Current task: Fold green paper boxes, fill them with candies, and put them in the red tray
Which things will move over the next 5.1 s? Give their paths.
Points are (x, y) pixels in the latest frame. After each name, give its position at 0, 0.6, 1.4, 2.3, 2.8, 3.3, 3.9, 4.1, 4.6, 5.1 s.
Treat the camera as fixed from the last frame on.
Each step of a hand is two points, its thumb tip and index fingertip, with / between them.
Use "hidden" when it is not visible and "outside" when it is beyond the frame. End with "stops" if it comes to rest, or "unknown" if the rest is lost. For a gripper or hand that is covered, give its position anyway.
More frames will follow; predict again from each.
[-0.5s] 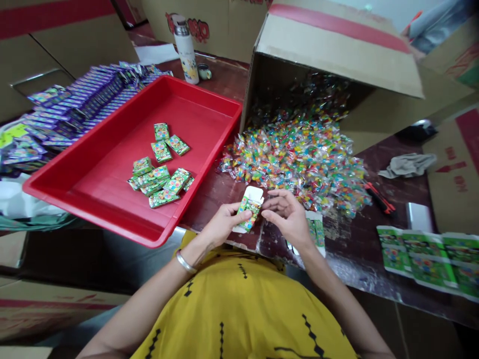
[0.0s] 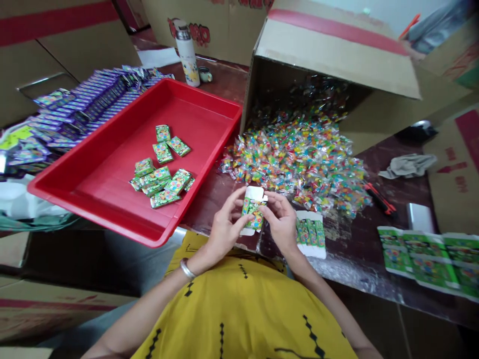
small green paper box: (253, 211) (251, 218) (245, 218) (232, 205) (247, 201) (246, 205) (252, 212) (251, 209) (253, 213) (184, 150)
left hand: (253, 216)/(245, 190) (250, 214)/(247, 206) (245, 212)/(248, 202) (228, 214)/(227, 205) (245, 213)/(243, 207) (249, 213)/(236, 186) (252, 214)/(250, 199) (252, 212)/(242, 194) (251, 215)/(250, 193) (208, 166)/(182, 129)
right hand: (261, 207)/(265, 199) (259, 206)/(265, 201) (258, 201)/(252, 207) (259, 180)/(257, 175) (253, 182)/(259, 181) (245, 197)/(247, 200) (253, 199)/(252, 201) (256, 197)/(258, 188) (254, 196)/(259, 200) (295, 202)/(297, 201)

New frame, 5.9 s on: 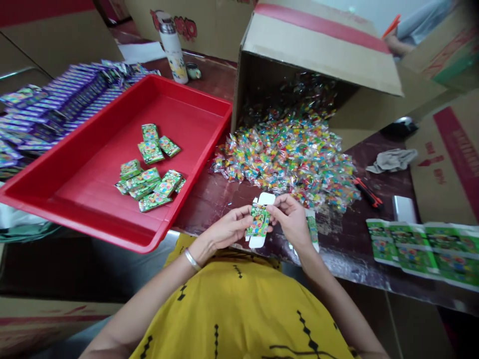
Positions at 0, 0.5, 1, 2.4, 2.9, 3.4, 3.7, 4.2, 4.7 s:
small green paper box: (260, 219) (250, 226) (247, 207) (244, 220) (245, 228) (246, 227) (251, 223) (235, 204) (244, 204)
clear-wrapped colorful candy: hidden hidden hidden hidden hidden (277, 199) (276, 200) (275, 201) (248, 192)
left hand: (256, 221)/(264, 215) (254, 237)/(261, 226) (247, 211)/(239, 195) (245, 219)/(246, 201) (251, 228)/(253, 208) (251, 222)/(251, 214) (244, 220)/(236, 219) (239, 215)/(239, 207) (246, 217)/(245, 206)
right hand: (268, 207)/(274, 204) (255, 229)/(262, 226) (255, 207)/(257, 202) (253, 206)/(253, 209) (253, 211)/(259, 214) (255, 214)/(254, 216) (265, 206)/(264, 204) (273, 197)/(276, 196) (250, 194)/(251, 199)

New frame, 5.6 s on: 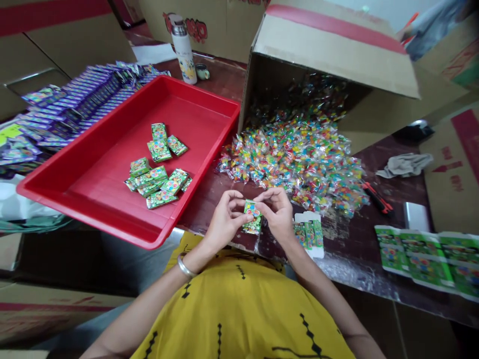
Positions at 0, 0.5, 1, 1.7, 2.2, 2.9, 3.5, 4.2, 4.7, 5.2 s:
small green paper box: (252, 217) (251, 218) (207, 193) (138, 153) stops
small green paper box: hidden hidden (314, 234) (269, 222) (255, 226) (254, 209) (249, 217) (248, 231) (244, 205) (253, 206)
clear-wrapped colorful candy: hidden hidden hidden hidden hidden hidden hidden hidden (298, 197) (305, 190)
right hand: (257, 204)/(264, 201) (256, 201)/(260, 206) (300, 218)/(307, 219) (281, 214)/(283, 217) (258, 230)/(263, 222) (259, 208)/(262, 197) (254, 204)/(259, 204) (254, 215)/(254, 215) (302, 205)/(299, 202) (314, 192)/(311, 190)

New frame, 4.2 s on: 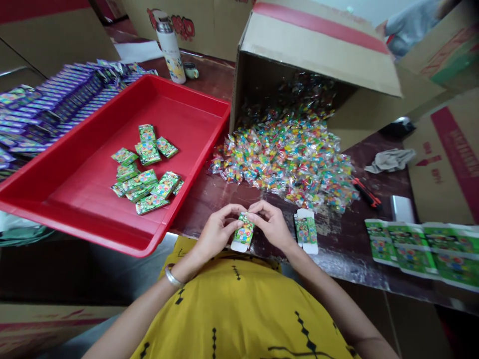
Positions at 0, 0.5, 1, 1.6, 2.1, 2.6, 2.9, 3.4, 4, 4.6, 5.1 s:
small green paper box: (243, 231) (239, 206) (248, 206) (252, 209) (252, 214) (251, 214) (248, 218) (149, 148) stops
small green paper box: (306, 230) (306, 230) (306, 230) (306, 230) (306, 230) (306, 230) (306, 230) (306, 230) (280, 207) (241, 215) (240, 210)
left hand: (244, 223)/(247, 214) (236, 213)/(228, 200) (243, 218)/(245, 206) (248, 219)/(244, 193) (251, 220)/(244, 203) (247, 220)/(243, 198) (247, 221)/(249, 203) (213, 175)/(190, 144) (254, 216)/(254, 213) (246, 224)/(251, 206) (241, 209)/(241, 205)
right hand: (248, 216)/(249, 216) (296, 204)/(293, 200) (306, 191)/(304, 188) (255, 200)/(251, 201) (255, 204)/(254, 196) (251, 200)/(255, 203) (255, 200)/(250, 208) (303, 228)/(318, 228) (287, 205)/(285, 210) (248, 218)/(246, 204) (248, 208)/(251, 212)

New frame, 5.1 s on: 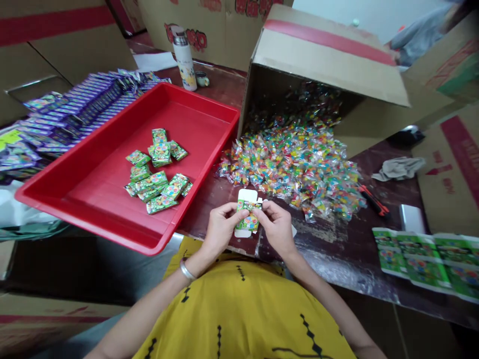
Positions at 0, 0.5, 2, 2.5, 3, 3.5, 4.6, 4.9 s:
small green paper box: (248, 212) (250, 217) (254, 207) (258, 213) (257, 215) (253, 218) (181, 165) (181, 165)
small green paper box: (280, 223) (280, 223) (280, 223) (280, 223) hidden hidden (276, 219) (271, 213)
clear-wrapped colorful candy: hidden hidden (303, 206) (265, 201) hidden hidden hidden hidden
left hand: (248, 211)/(247, 208) (252, 222)/(249, 206) (252, 217)/(245, 199) (255, 225)/(256, 217) (257, 222)/(256, 204) (253, 222)/(247, 204) (240, 202)/(238, 190) (266, 226)/(265, 216)
right hand: (254, 211)/(257, 215) (256, 207)/(256, 207) (306, 213)/(306, 206) (270, 201)/(269, 203) (262, 210)/(262, 204) (257, 205)/(261, 205) (281, 220)/(287, 220) (280, 217)/(283, 224)

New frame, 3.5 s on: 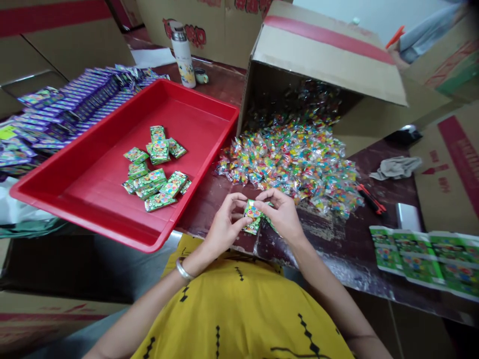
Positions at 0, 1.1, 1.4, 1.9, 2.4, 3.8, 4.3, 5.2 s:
small green paper box: (252, 216) (179, 164) stops
small green paper box: hidden (275, 217) (270, 212) (256, 223) (252, 211) (248, 223) (248, 216) (250, 214)
left hand: (252, 220)/(246, 202) (239, 200)/(237, 188) (265, 224)/(264, 214) (257, 234)/(264, 214) (250, 213)/(251, 211) (246, 219)/(252, 203) (241, 206)/(232, 204) (254, 219)/(254, 211)
right hand: (256, 203)/(260, 203) (279, 218)/(286, 218) (279, 215)/(281, 222) (260, 228)/(261, 216) (255, 214)/(258, 217) (256, 204)/(255, 212) (292, 203)/(295, 197) (262, 203)/(256, 203)

